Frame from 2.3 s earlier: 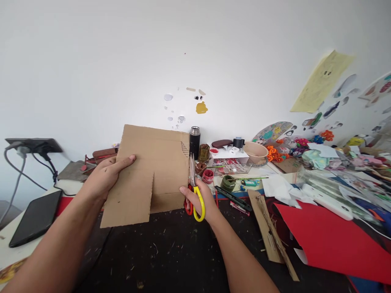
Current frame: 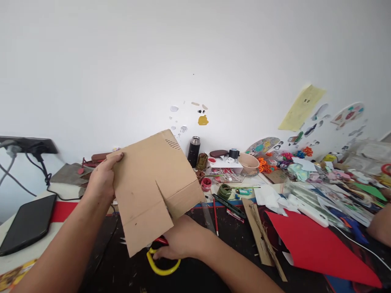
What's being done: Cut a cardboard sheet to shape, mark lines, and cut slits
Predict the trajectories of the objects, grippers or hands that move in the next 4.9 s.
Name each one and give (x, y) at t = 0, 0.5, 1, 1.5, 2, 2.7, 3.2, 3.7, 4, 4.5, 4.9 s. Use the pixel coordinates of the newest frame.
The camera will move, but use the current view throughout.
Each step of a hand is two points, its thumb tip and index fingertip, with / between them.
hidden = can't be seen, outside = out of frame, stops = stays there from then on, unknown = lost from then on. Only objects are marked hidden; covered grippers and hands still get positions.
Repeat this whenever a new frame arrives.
brown cardboard sheet: (153, 183) (151, 204) (162, 200) (162, 200) (163, 198) (165, 197) (134, 161) (144, 165) (142, 165) (143, 165) (130, 155)
red and yellow handled scissors: (153, 248) (153, 252) (153, 252) (153, 252) (153, 252) (153, 252) (153, 252) (153, 248) (159, 242) (167, 253) (171, 239)
left hand: (124, 157)/(123, 156) (138, 161)/(136, 161) unknown
right hand: (152, 258)/(151, 236) (197, 186)/(185, 195) (182, 205)/(179, 197) (180, 215)/(176, 202) (182, 213)/(179, 201) (187, 207)/(188, 196) (176, 227)/(179, 219) (161, 263)/(164, 248) (166, 258)/(167, 245) (173, 276)/(170, 248) (171, 250)/(173, 240)

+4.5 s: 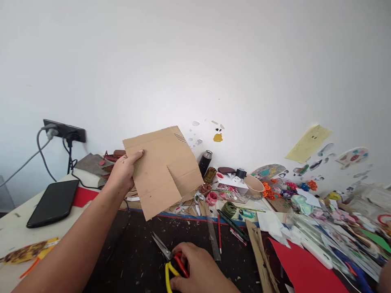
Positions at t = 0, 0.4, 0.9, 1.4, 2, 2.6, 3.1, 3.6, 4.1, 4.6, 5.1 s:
brown cardboard sheet: (164, 168) (154, 157) (152, 162) (146, 158) (157, 172) (154, 169) (156, 171) (160, 176) (169, 182) (173, 183) (177, 185)
red and yellow handled scissors: (171, 259) (180, 244) (184, 231) (190, 211) (188, 201) (187, 204) (187, 205) (183, 208) (183, 207) (188, 204) (191, 203)
left hand: (147, 152)/(143, 150) (135, 148)/(130, 147) (135, 149)/(131, 147) (127, 147)/(121, 146) (150, 154)/(143, 151) (144, 151)/(139, 149) (146, 152)/(141, 149) (155, 154)/(148, 150) (165, 160)/(158, 157) (171, 164)/(163, 159) (175, 168)/(166, 164)
right hand: (173, 286)/(172, 256) (179, 255)/(178, 247) (193, 240)/(171, 231) (198, 205)/(174, 215) (191, 191)/(172, 207) (188, 202)/(173, 213) (192, 203)/(171, 209) (176, 208)/(169, 216) (174, 207)/(170, 214) (177, 203)/(175, 211) (178, 202)/(180, 212)

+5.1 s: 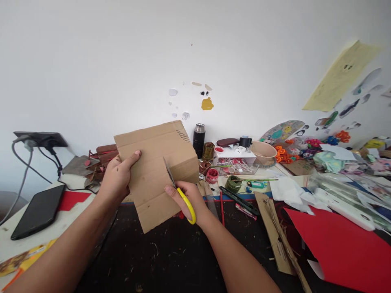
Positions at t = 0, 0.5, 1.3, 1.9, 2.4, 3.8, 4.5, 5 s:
brown cardboard sheet: (158, 171) (157, 170) (157, 170) (157, 170) (158, 171) (162, 178) stops
left hand: (146, 152)/(140, 149) (147, 153)/(140, 149) (144, 151)/(140, 149) (142, 151)/(139, 150) (146, 152)/(142, 149) (154, 156)/(149, 153) stops

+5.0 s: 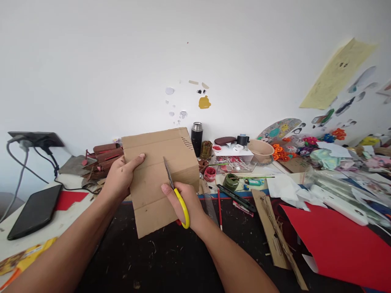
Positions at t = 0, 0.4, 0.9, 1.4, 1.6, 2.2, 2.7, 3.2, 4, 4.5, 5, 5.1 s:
brown cardboard sheet: (159, 177) (159, 177) (162, 180) (162, 181) (162, 182) (162, 183) (162, 181) (161, 182) stops
left hand: (152, 155)/(146, 151) (152, 155)/(147, 151) (152, 157)/(150, 155) (153, 158)/(150, 157) (153, 158)/(151, 156) (153, 159)/(151, 157) (154, 156)/(151, 158) (155, 156)/(149, 158) (151, 157)/(151, 160) stops

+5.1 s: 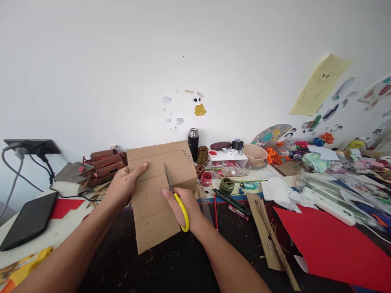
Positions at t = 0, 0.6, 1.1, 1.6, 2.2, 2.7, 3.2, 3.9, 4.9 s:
right hand: (162, 189)/(173, 205) (160, 190)/(171, 206) (160, 191)/(170, 206) (157, 192)/(168, 207) (159, 192)/(172, 207) (162, 190)/(173, 206) (161, 191)/(170, 207) (162, 191)/(169, 206) (157, 194)/(164, 204)

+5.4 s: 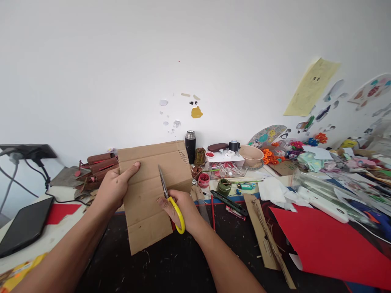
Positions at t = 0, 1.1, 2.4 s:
brown cardboard sheet: (154, 190) (159, 196) (160, 195)
left hand: (144, 162)/(142, 167) (149, 169)/(149, 170) (150, 169)/(149, 173)
right hand: (152, 201)/(162, 209) (157, 194)/(171, 210) (160, 193)/(170, 210)

